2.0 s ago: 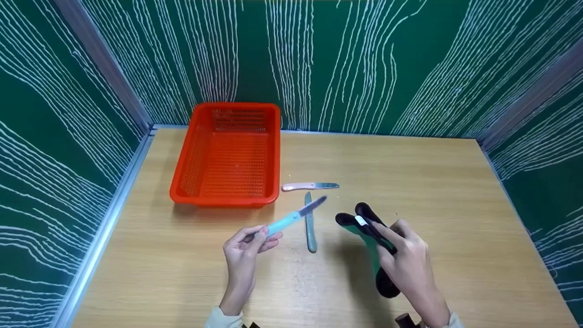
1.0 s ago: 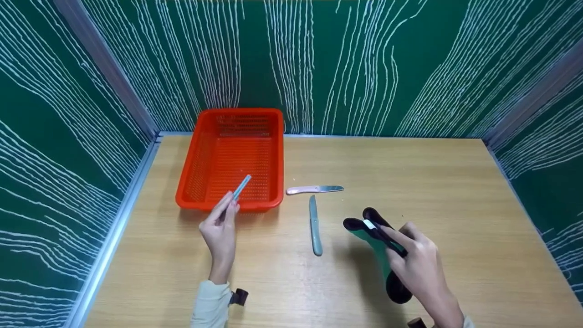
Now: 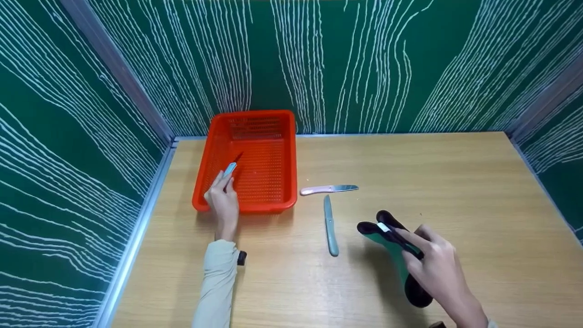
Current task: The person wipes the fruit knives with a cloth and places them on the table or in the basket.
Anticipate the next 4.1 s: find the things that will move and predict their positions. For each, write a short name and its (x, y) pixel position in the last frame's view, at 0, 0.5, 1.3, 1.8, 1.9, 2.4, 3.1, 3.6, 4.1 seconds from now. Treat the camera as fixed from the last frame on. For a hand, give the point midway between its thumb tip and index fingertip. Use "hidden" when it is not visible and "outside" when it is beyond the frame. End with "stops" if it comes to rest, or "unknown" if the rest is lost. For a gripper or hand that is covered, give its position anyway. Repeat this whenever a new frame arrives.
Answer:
light blue handled fruit knife: (230, 169) (234, 174) (243, 177) stops
folded green and black cloth: (397, 253) (396, 254) (399, 254) (401, 254) (401, 254) (406, 255) (410, 250) stops
left hand: (243, 173) (247, 176) (253, 186) (254, 185) (254, 182) (258, 178) (281, 195) (308, 209) (337, 230)
right hand: (414, 239) (413, 238) (415, 239) (418, 239) (419, 238) (427, 236) (435, 230) (434, 228) (429, 228)

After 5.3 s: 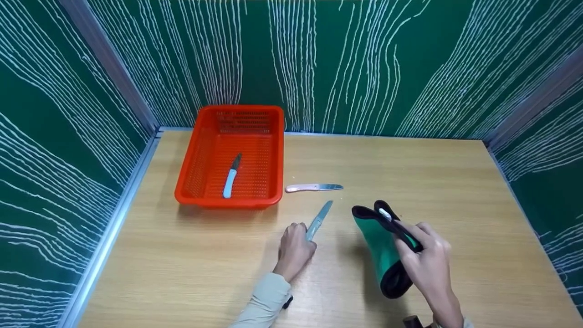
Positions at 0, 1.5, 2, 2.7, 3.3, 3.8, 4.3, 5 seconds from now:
gray-green handled fruit knife: (317, 223) (319, 218) (323, 225) (339, 231) (339, 236) (345, 236) (341, 235) (337, 235)
folded green and black cloth: (384, 248) (392, 248) (396, 243) (384, 236) (375, 232) (376, 232) (375, 237) (391, 246)
left hand: (320, 238) (318, 222) (320, 227) (327, 235) (333, 241) (332, 241) (327, 241) (321, 240)
right hand: (409, 229) (418, 230) (424, 225) (411, 220) (366, 239) (375, 238) (386, 237) (414, 232)

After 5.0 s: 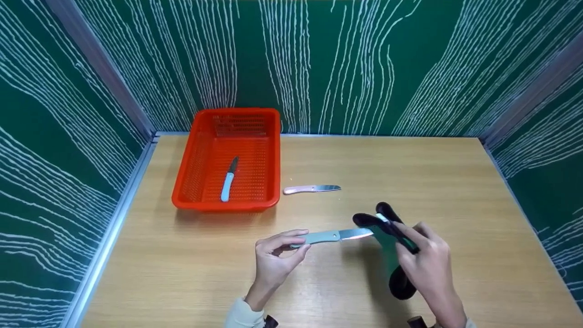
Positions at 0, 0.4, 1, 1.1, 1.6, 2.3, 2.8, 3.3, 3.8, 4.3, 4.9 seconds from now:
folded green and black cloth: (388, 246) (394, 243) (378, 243) (372, 239) (371, 233) (370, 240) (381, 253) (384, 245) (374, 235) (373, 232) (370, 242)
left hand: (318, 241) (317, 243) (325, 246) (327, 247) (325, 247) (316, 245) (311, 246) (316, 249) (324, 252) (321, 251) (313, 250)
right hand: (411, 231) (422, 227) (393, 232) (380, 235) (361, 245) (382, 241) (399, 237) (410, 229) (373, 237) (361, 243) (381, 239)

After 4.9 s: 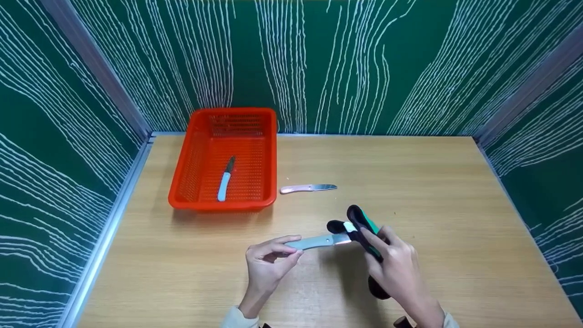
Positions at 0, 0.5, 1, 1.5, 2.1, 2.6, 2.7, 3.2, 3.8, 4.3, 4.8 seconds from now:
folded green and black cloth: (366, 241) (379, 248) (383, 244) (367, 238) (363, 230) (363, 234) (364, 237) (376, 244) (384, 244) (371, 240) (366, 230)
left hand: (310, 249) (302, 245) (308, 246) (313, 247) (317, 246) (313, 246) (311, 245) (307, 239) (303, 236) (303, 232) (311, 235)
right hand: (377, 237) (398, 233) (408, 228) (380, 228) (356, 242) (372, 236) (376, 235) (391, 231) (404, 229) (393, 226) (360, 239)

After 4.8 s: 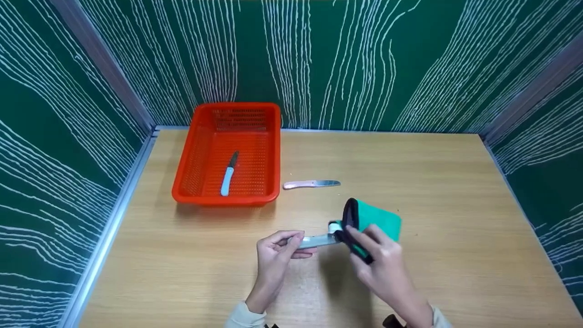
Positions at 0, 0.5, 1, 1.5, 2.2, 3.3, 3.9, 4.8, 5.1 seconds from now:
folded green and black cloth: (369, 227) (367, 227) (370, 242) (385, 243) (378, 237) (370, 225) (372, 240) (366, 240) (367, 226)
right hand: (363, 236) (360, 240) (384, 233) (407, 228) (402, 223) (368, 236) (390, 231) (384, 230) (361, 236)

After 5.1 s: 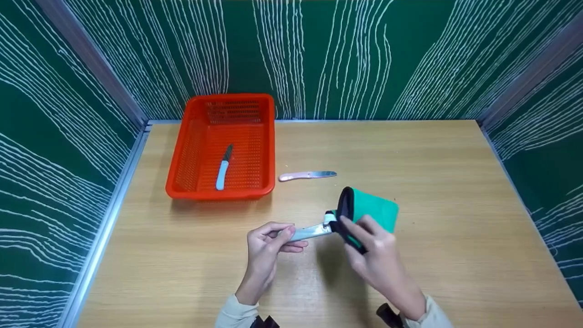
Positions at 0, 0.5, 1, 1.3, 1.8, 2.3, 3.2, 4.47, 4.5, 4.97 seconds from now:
gray-green handled fruit knife: (323, 229) (324, 231) (321, 228) (318, 226) (316, 228) (324, 230) (324, 233) (311, 221) (310, 221) (287, 200)
folded green and black cloth: (363, 216) (363, 218) (367, 228) (375, 231) (381, 226) (362, 225) (363, 217) (374, 228) (374, 228) (378, 232)
left hand: (306, 227) (307, 227) (302, 226) (300, 226) (300, 228) (308, 228) (309, 228) (292, 225) (291, 225) (273, 212)
right hand: (357, 227) (357, 231) (381, 220) (394, 219) (406, 212) (375, 219) (356, 230) (390, 219) (391, 219) (395, 221)

